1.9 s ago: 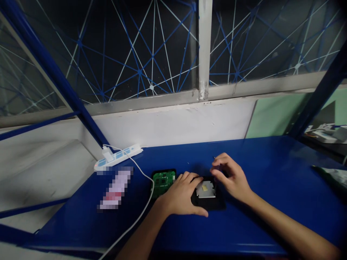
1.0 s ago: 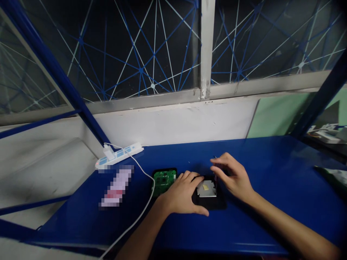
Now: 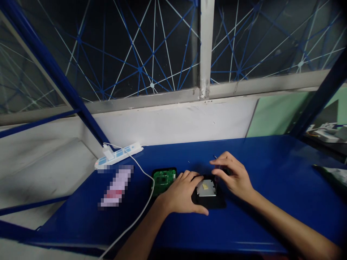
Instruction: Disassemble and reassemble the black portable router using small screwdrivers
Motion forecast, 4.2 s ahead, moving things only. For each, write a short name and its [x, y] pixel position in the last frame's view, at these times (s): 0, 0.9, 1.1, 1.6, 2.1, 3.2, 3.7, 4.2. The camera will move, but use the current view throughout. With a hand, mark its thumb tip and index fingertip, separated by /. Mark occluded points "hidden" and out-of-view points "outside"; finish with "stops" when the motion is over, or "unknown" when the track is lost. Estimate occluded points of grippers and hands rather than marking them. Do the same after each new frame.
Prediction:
small purple screwdriver: [215, 171] [217, 171] [216, 171] [215, 171] [217, 170] [204, 167] [209, 166] [200, 169]
left hand: [212, 218]/[207, 179] [212, 217]/[207, 179] [212, 218]/[207, 178] [211, 218]/[206, 179] [210, 218]/[206, 178] [193, 175]/[192, 175] [188, 173]/[190, 173] [193, 181]/[198, 179]
right hand: [213, 170]/[210, 163] [220, 166]/[212, 159] [214, 169]/[211, 163] [213, 171]/[210, 162] [219, 165]/[215, 157] [213, 167]/[212, 164] [214, 165]/[213, 159] [200, 166]/[198, 158]

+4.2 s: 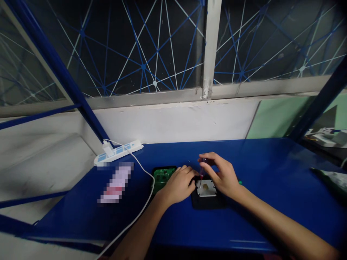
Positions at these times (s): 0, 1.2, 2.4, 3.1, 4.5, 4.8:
left hand: [194, 180]/[199, 178] [209, 220]/[204, 179] stops
right hand: [202, 165]/[200, 157] [201, 167]/[196, 163] [201, 171]/[196, 167] [201, 170]/[196, 162] [199, 176]/[198, 168] [204, 169]/[200, 160]

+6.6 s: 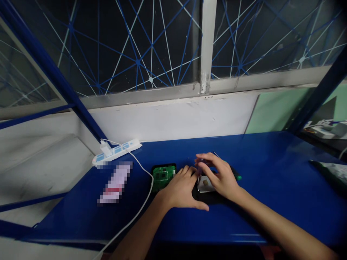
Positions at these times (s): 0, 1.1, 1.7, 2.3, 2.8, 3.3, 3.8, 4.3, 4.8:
left hand: [210, 214]/[205, 173] [209, 213]/[205, 173] [208, 212]/[204, 174] [209, 212]/[206, 175] [209, 213]/[205, 176] [205, 211]/[204, 173] [204, 209]/[203, 171] stops
right hand: [201, 166]/[196, 158] [199, 167]/[197, 162] [201, 165]/[198, 161] [201, 164]/[197, 160] [201, 166]/[196, 161] [203, 164]/[197, 159] [206, 161]/[197, 158] stops

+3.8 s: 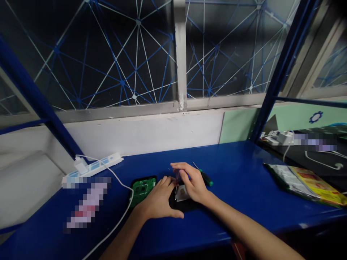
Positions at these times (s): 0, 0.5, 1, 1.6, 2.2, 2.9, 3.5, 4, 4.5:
silver metal plate with yellow pad: [183, 194] [183, 194] [183, 194] [183, 194] [183, 194] [183, 194] [183, 194] [184, 194] [183, 184]
small purple screwdriver: [177, 177] [177, 177] [177, 176] [179, 169] [184, 164] [189, 169] hidden hidden hidden
left hand: [181, 220]/[182, 182] [181, 219]/[182, 183] [182, 217]/[182, 183] [174, 185]/[173, 179] [176, 175]/[176, 177] [169, 171]/[172, 172] [185, 222]/[180, 189] [184, 220]/[180, 189] [184, 197]/[182, 179]
right hand: [180, 172]/[172, 169] [178, 173]/[172, 166] [180, 172]/[173, 163] [185, 165]/[181, 157] [191, 159]/[189, 151] [192, 169]/[189, 167] [183, 194]/[183, 182] [187, 203]/[184, 188] [186, 193]/[183, 177]

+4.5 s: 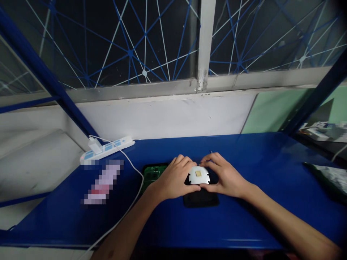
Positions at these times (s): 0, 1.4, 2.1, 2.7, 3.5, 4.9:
silver metal plate with yellow pad: [199, 176] [196, 168] [196, 171] [198, 172] [201, 173] [195, 167]
left hand: [199, 190]/[198, 170] [196, 178]/[193, 163] [196, 179]/[196, 165] [203, 183]/[197, 164] [206, 188]/[202, 164] [193, 175]/[192, 160]
right hand: [202, 185]/[199, 168] [202, 176]/[199, 160] [200, 182]/[198, 165] [200, 186]/[196, 157] [199, 184]/[196, 167] [203, 174]/[198, 157]

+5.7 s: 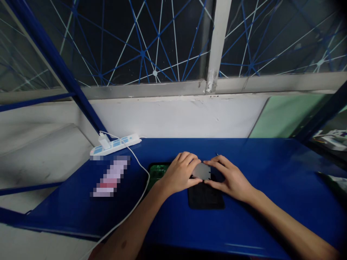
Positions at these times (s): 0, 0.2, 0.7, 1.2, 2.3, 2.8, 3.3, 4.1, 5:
silver metal plate with yellow pad: [202, 171] [202, 172] [206, 172] [207, 175] [201, 172] [201, 175] [204, 183] [204, 186] [204, 187]
left hand: [201, 179]/[202, 163] [202, 180]/[204, 165] [214, 190]/[208, 163] [214, 191]/[208, 166] [199, 183]/[198, 166] [201, 186]/[201, 169] [204, 198]/[201, 181] [206, 201]/[202, 181] [179, 157]/[186, 157]
right hand: [208, 181]/[204, 163] [207, 182]/[204, 164] [205, 190]/[202, 164] [206, 187]/[204, 169] [209, 180]/[207, 165] [208, 184]/[205, 166] [213, 164]/[213, 158] [214, 166]/[214, 164] [217, 161]/[217, 155]

